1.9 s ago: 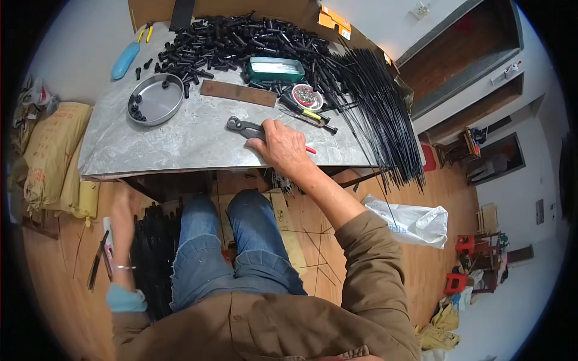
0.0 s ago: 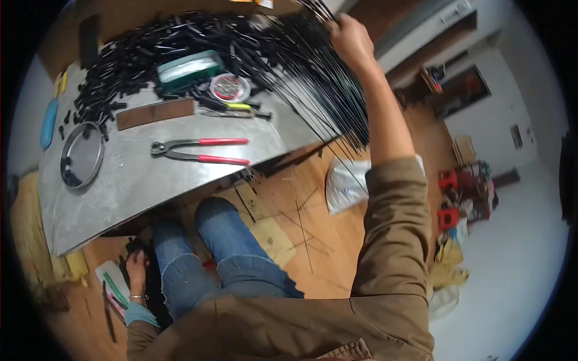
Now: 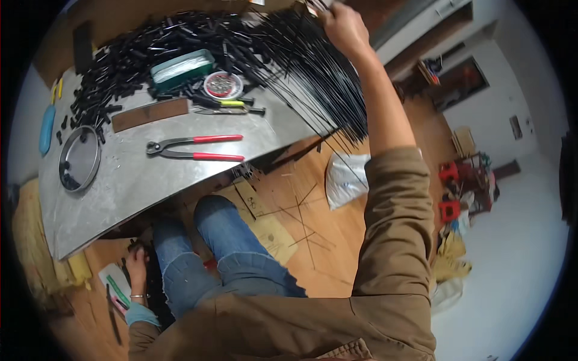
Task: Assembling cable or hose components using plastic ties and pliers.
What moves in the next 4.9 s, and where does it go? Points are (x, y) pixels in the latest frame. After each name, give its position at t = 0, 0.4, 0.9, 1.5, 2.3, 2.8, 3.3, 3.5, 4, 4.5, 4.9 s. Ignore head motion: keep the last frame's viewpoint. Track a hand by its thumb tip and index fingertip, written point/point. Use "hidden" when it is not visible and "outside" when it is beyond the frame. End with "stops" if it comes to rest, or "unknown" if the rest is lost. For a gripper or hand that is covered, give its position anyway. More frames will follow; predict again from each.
bundle of black umbrella ribs: (318, 9) (313, 23) (157, 157) (109, 110) (145, 81) (166, 90) (200, 120) (175, 115) (147, 139) (93, 177) (103, 199)
single black umbrella rib: hidden hidden hidden hidden (302, 99) (317, 75) (269, 120) (245, 110) hidden hidden hidden
red-handled pliers: (187, 149) (187, 149) (187, 149) (187, 149) (187, 149) (187, 149) (187, 149) (187, 149) (187, 149) (207, 137) (215, 131)
left hand: (141, 248)/(143, 245) (228, 251)/(249, 212) (116, 75)/(151, 78) (89, 16)/(111, 17) (138, 25)/(165, 11) (171, 16)/(200, 1) (213, 82)/(230, 77) (188, 87)/(211, 77) (147, 95)/(161, 74) (90, 144)/(118, 115) (117, 212)/(148, 182)
right hand: (331, 13)/(339, 19) (335, 28)/(340, 25) (189, 198)/(197, 196) (121, 157)/(127, 163) (311, 88)/(312, 87) (330, 65)/(327, 65) (271, 124)/(257, 120) (251, 130)/(245, 121) (195, 149)/(195, 148) (218, 145)/(222, 137) (158, 191)/(129, 141)

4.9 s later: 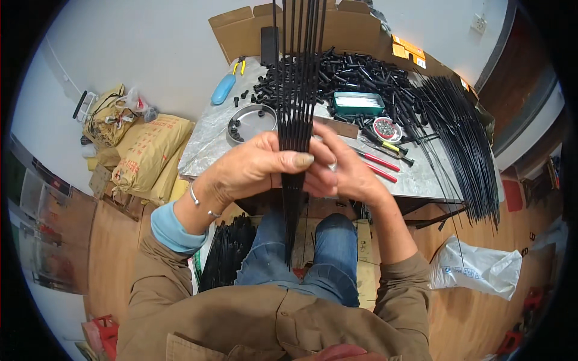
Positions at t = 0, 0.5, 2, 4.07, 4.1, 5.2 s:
bundle of black umbrella ribs: (294, 144) (308, 151) (299, 152) (300, 153) (300, 153) (301, 158)
left hand: (304, 154)/(325, 154) (317, 165)/(327, 167) (314, 136)/(324, 129) (316, 133)/(326, 131) (317, 133)/(327, 132) (320, 140)/(328, 134)
right hand: (314, 173)/(307, 130) (329, 119)/(321, 90) (317, 168)/(305, 146) (331, 117)/(331, 114) (333, 116)/(333, 113) (327, 122)/(334, 115)

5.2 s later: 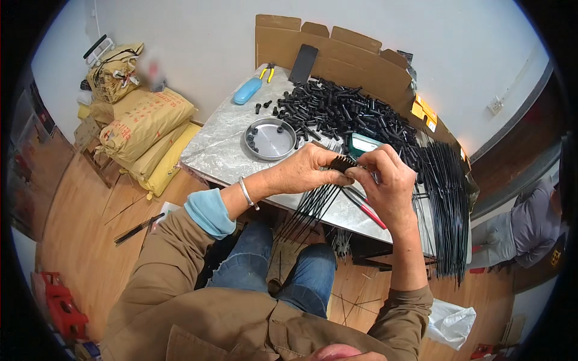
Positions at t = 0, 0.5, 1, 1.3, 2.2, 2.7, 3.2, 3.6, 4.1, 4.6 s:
bundle of black umbrella ribs: (323, 191) (322, 192) (322, 192) (321, 189) (322, 190) (322, 197) (329, 200) (320, 203) (317, 199) (312, 197)
thin silver wire: (356, 164) (358, 165) hidden hidden hidden hidden hidden (384, 182) (359, 191) (347, 207)
left hand: (345, 181)/(353, 176) (340, 185)/(344, 169) (339, 186)/(343, 168) (336, 187)/(344, 166) (338, 198)/(341, 186) (320, 226)/(330, 182) (324, 226)/(330, 181) (317, 233)/(326, 188) (314, 234)/(325, 189) (311, 233)/(322, 189)
right hand: (357, 167)/(366, 164) (346, 167)/(362, 163) (343, 166)/(363, 162) (341, 162)/(364, 159) (335, 149)/(350, 149) (381, 127)/(379, 119) (329, 153)/(331, 151) (374, 150)/(376, 148) (371, 149)/(373, 148) (357, 152)/(357, 150)

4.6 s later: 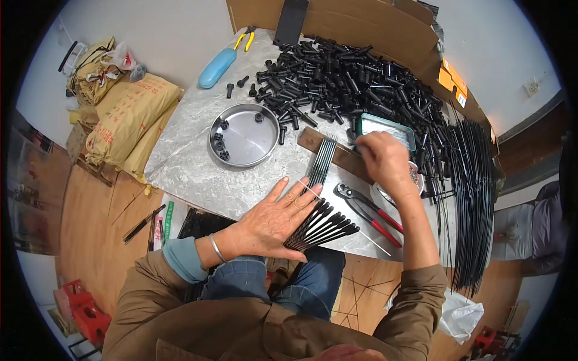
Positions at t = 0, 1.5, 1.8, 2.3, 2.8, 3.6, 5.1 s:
thin silver wire: (352, 226) hidden hidden hidden hidden (322, 207) (373, 223)
thin silver wire: (352, 144) (343, 145) (341, 145) (339, 144) (338, 143) (338, 141) (337, 147)
right hand: (369, 143)/(368, 140) (364, 156)/(359, 150) (364, 155)/(359, 150) (363, 156)/(358, 150) (363, 153)/(358, 148) (360, 147)/(358, 145) (368, 125)/(369, 123)

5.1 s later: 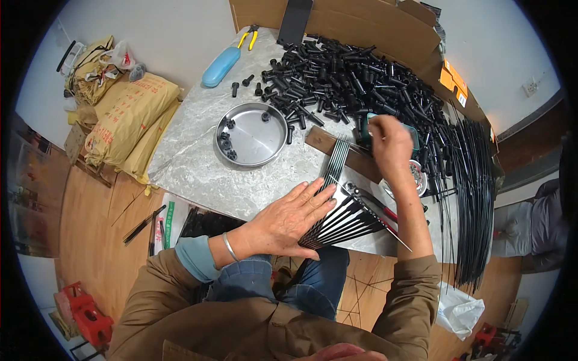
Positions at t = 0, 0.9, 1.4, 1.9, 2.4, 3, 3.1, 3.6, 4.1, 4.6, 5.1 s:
bundle of black umbrella ribs: (321, 217) (317, 228) (317, 230) hidden hidden hidden (315, 231) (317, 235) (307, 186) (285, 279) (280, 297)
thin silver wire: (379, 221) (360, 249) (366, 252) hidden hidden hidden (384, 248) (388, 218) hidden hidden hidden
right hand: (373, 125)/(374, 123) (369, 150)/(367, 146) (369, 153)/(363, 147) (362, 148)/(361, 143) (365, 146)/(363, 142) (364, 141)/(368, 132) (376, 146)/(377, 133) (364, 162)/(352, 143) (323, 216)/(312, 187) (290, 292)/(288, 293) (282, 300)/(279, 281)

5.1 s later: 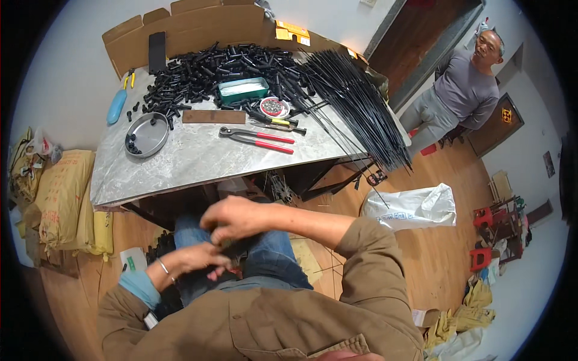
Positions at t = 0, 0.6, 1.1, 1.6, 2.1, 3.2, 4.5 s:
bundle of black umbrella ribs: (221, 248) (213, 209) (216, 225) (242, 233) (244, 257) (240, 244) (243, 232)
thin silver wire: hidden hidden (208, 211) (253, 198) (239, 204) (248, 205) hidden
thin silver wire: hidden hidden (208, 204) (255, 194) (245, 196) (250, 199) hidden
left hand: (230, 263)/(228, 269) (214, 213)/(220, 217) (216, 214)/(224, 214) (234, 201)/(259, 215) (239, 213)/(242, 202) (233, 211)/(240, 197) (198, 85)/(193, 84)
right hand: (218, 244)/(209, 231) (227, 271)/(226, 267) (238, 289)/(234, 281) (339, 162)/(236, 147) (257, 206)/(257, 202) (231, 224)/(224, 221) (235, 208)/(228, 209)

